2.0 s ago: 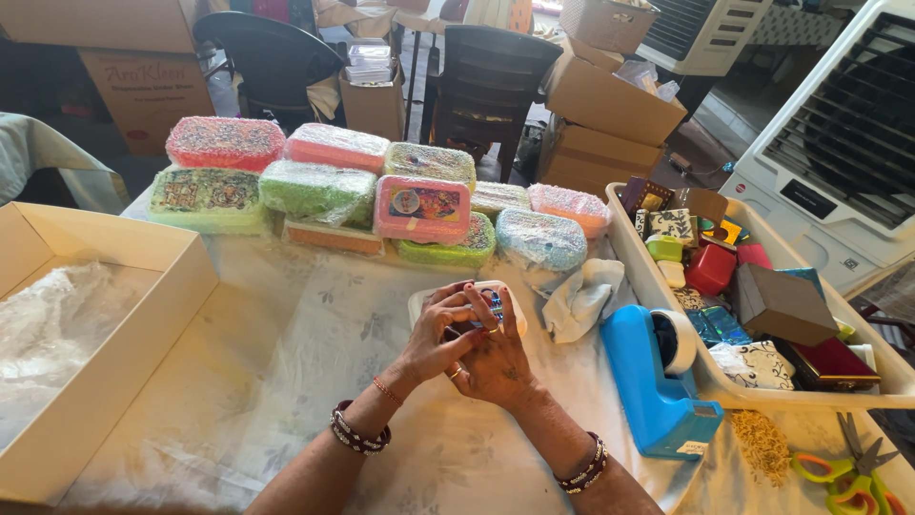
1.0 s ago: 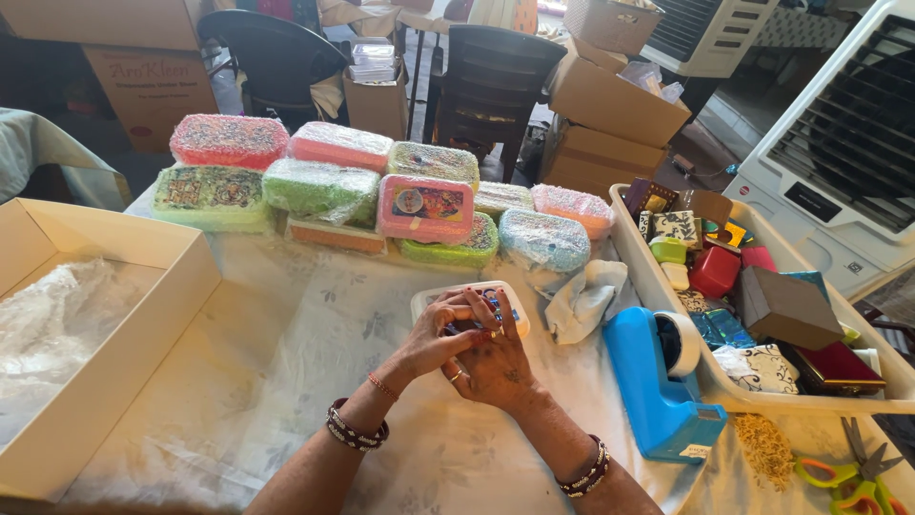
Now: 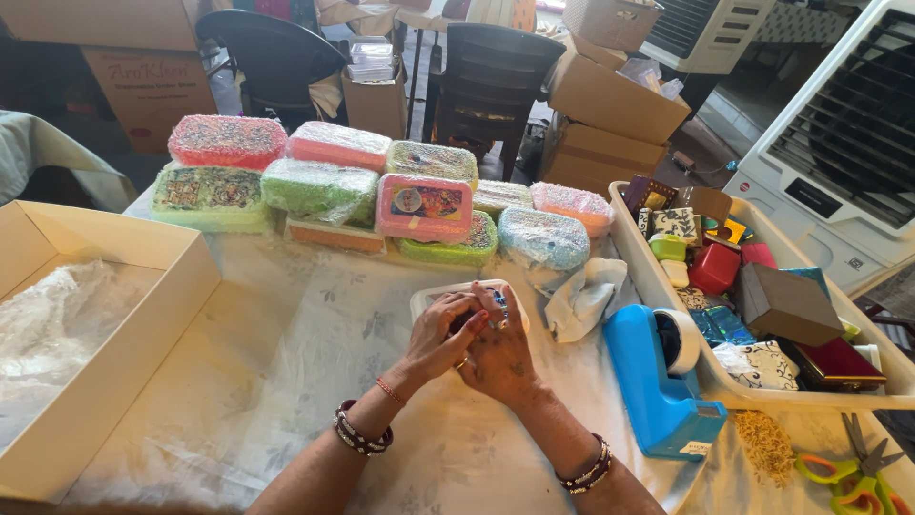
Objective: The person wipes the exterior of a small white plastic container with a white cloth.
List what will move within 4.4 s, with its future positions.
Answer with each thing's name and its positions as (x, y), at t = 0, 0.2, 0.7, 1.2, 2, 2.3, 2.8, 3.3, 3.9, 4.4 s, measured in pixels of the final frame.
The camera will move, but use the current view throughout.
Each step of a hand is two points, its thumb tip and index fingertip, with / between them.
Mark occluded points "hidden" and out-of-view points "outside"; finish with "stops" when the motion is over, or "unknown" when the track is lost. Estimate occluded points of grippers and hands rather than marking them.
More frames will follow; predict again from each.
left hand: (484, 320)/(484, 310) (485, 320)/(484, 300) (453, 303)/(436, 281) (441, 300)/(439, 261) (443, 290)/(418, 261) (446, 291)/(422, 265) (450, 296)/(428, 274) (455, 304)/(431, 269) stops
right hand: (457, 352)/(452, 317) (473, 341)/(469, 320) (505, 295)/(521, 274) (514, 294)/(526, 266) (512, 295)/(525, 272) (527, 291)/(530, 285) (531, 291)/(533, 293) (538, 288)/(537, 288) stops

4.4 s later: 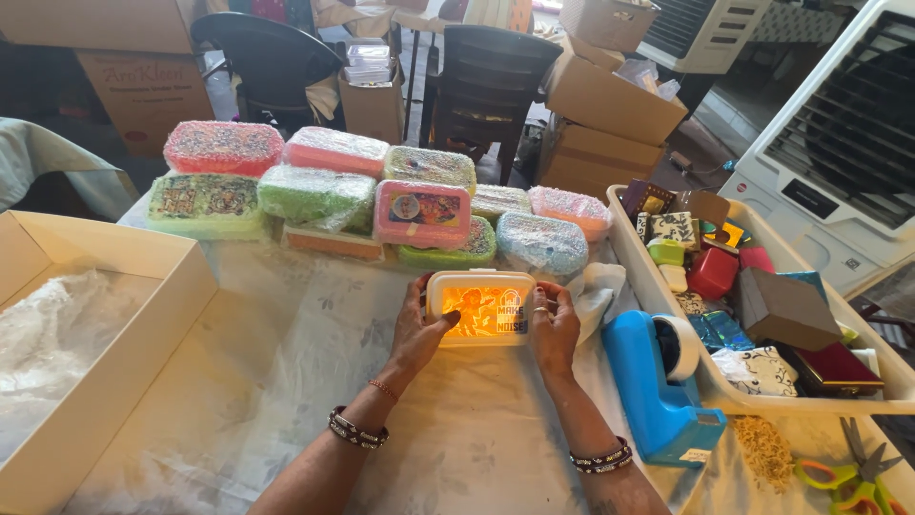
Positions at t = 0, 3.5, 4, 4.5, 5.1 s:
right hand: (539, 291)/(538, 286) (529, 283)/(527, 288) (530, 283)/(527, 289) (529, 286)/(526, 291) (524, 289)/(519, 292)

